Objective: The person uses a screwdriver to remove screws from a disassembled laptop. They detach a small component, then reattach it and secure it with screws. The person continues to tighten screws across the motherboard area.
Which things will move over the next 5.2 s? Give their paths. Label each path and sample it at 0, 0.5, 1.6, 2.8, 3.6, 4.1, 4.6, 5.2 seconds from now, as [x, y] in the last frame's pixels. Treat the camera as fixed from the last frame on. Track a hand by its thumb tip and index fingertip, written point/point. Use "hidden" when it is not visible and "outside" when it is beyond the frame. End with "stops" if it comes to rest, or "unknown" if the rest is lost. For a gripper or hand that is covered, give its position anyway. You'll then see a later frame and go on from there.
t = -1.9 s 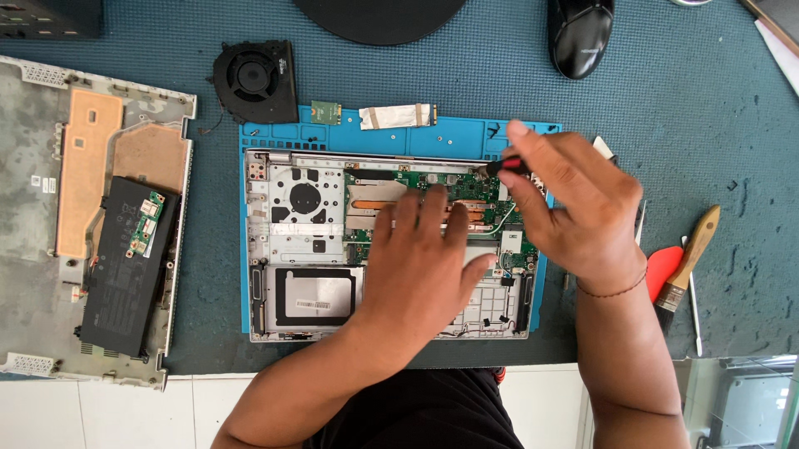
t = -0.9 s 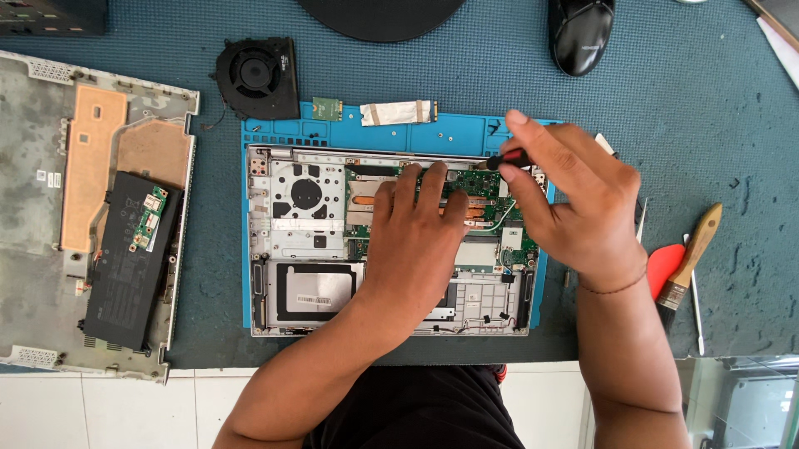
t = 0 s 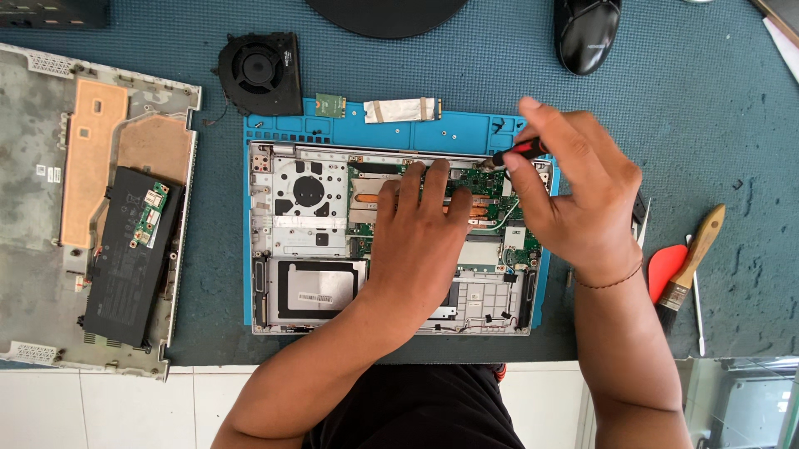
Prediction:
left hand: [446, 227]/[459, 195] [483, 236]/[463, 191] [500, 253]/[476, 189] [500, 255]/[477, 188] [501, 254]/[477, 187] [507, 259]/[481, 190] stops
right hand: [511, 147]/[527, 106] [510, 146]/[523, 110] [535, 156]/[528, 116] [518, 148]/[523, 119] [511, 150]/[526, 122] [521, 145]/[532, 118] [514, 150]/[540, 112] [533, 156]/[534, 113]

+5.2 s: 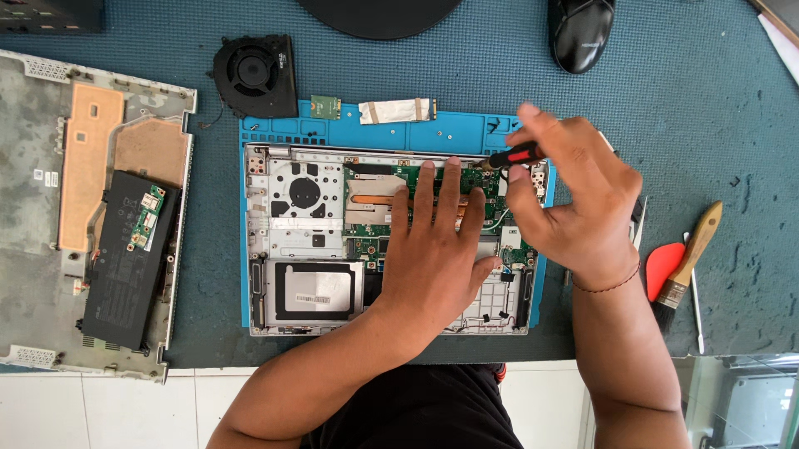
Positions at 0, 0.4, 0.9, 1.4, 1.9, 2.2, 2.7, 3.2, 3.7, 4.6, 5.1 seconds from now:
black and red screwdriver: [513, 156] [513, 155] [513, 156] [543, 149] [565, 151] [560, 151] [594, 149] [603, 147] [563, 145] [353, 131] [349, 136]
tiny screw: hidden hidden hidden [478, 167] [489, 192] [490, 196] hidden hidden hidden hidden hidden
left hand: [499, 259]/[478, 191] [500, 259]/[477, 191] [500, 262]/[476, 191] [501, 252]/[475, 189] [490, 211]/[487, 191] [490, 206]/[483, 194] [435, 142]/[444, 149] [410, 131]/[433, 131] [363, 166]/[362, 126] [347, 201]/[330, 156] [348, 202]/[335, 154]
right hand: [525, 156]/[525, 113] [518, 153]/[521, 115] [526, 159]/[527, 113] [542, 140]/[592, 95] [590, 128]/[608, 89] [582, 132]/[602, 90] [618, 134]/[656, 86] [627, 127]/[665, 84] [582, 128]/[623, 89] [349, 124]/[349, 79] [343, 129]/[347, 80]

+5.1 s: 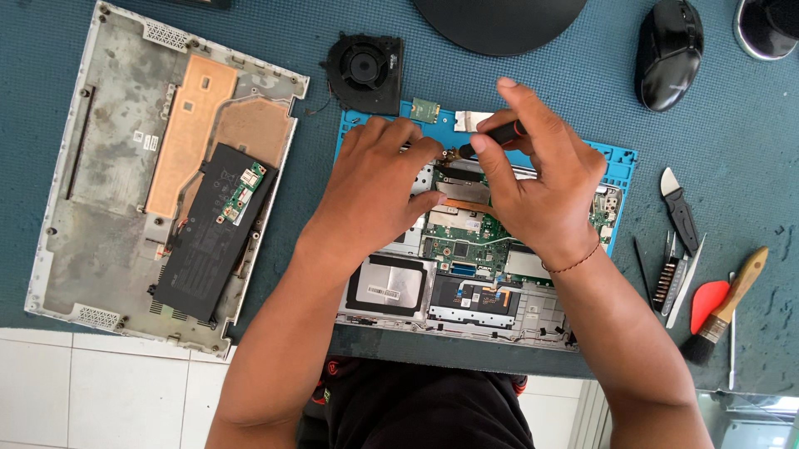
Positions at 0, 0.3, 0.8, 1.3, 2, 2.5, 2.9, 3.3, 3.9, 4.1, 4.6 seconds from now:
black and red screwdriver: [487, 140] [481, 145] [465, 148] [458, 150] [446, 150] [471, 150] [460, 155] [460, 154] stops
right hand: [479, 132]/[504, 88] [453, 139]/[480, 110] [452, 146]/[440, 112] [447, 145]/[447, 101] [470, 162]/[440, 128] [482, 151]/[466, 106] [458, 151]/[448, 122] [460, 150]/[449, 121] [467, 144]/[452, 121] [484, 146]/[460, 111] [467, 152]/[461, 116]

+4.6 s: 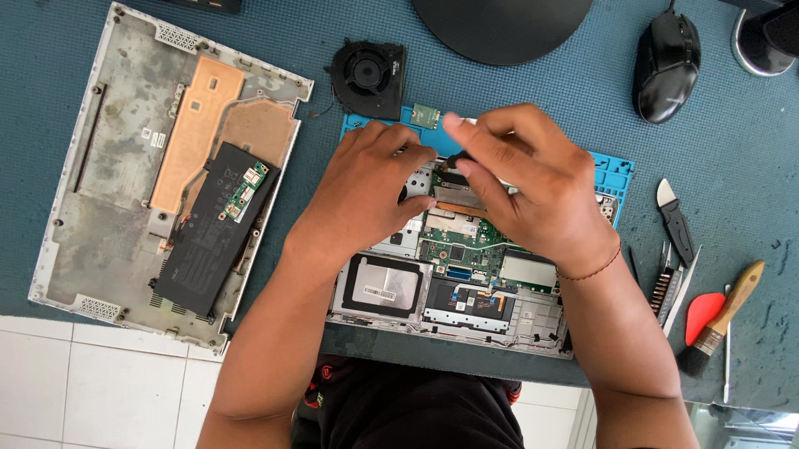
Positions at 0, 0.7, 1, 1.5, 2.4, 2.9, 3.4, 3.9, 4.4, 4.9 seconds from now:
black and red screwdriver: [462, 157] [468, 156] [459, 156] [468, 154] [476, 149] [468, 154] [463, 154] [470, 152] [462, 157] [462, 156]
right hand: [463, 157]/[457, 122] [473, 155]/[463, 114] [458, 154]/[455, 129] [465, 153]/[466, 114] [465, 150]/[487, 94] [474, 153]/[461, 113] [467, 156]/[453, 121] [461, 155]/[466, 109] [476, 154]/[454, 126] [480, 149]/[454, 123]

